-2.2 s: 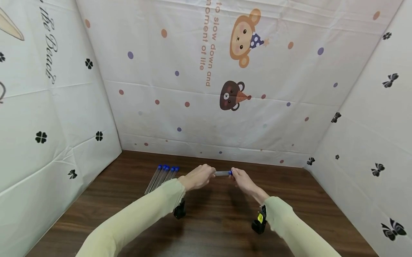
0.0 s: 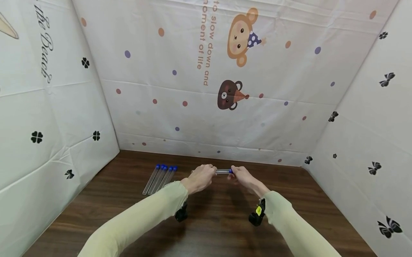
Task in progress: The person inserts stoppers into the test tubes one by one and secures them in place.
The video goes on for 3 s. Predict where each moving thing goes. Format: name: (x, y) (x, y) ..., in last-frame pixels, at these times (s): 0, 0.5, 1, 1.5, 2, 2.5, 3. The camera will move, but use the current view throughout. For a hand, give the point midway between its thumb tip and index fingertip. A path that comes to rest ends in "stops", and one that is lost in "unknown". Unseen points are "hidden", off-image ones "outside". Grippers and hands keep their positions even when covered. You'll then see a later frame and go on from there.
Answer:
clear test tube with blue stopper: (221, 171) (221, 170) (215, 168) (203, 162) (186, 165) (177, 174) (173, 177)
left hand: (214, 176) (215, 174) (209, 173) (201, 169) (186, 172) (178, 178) (175, 180)

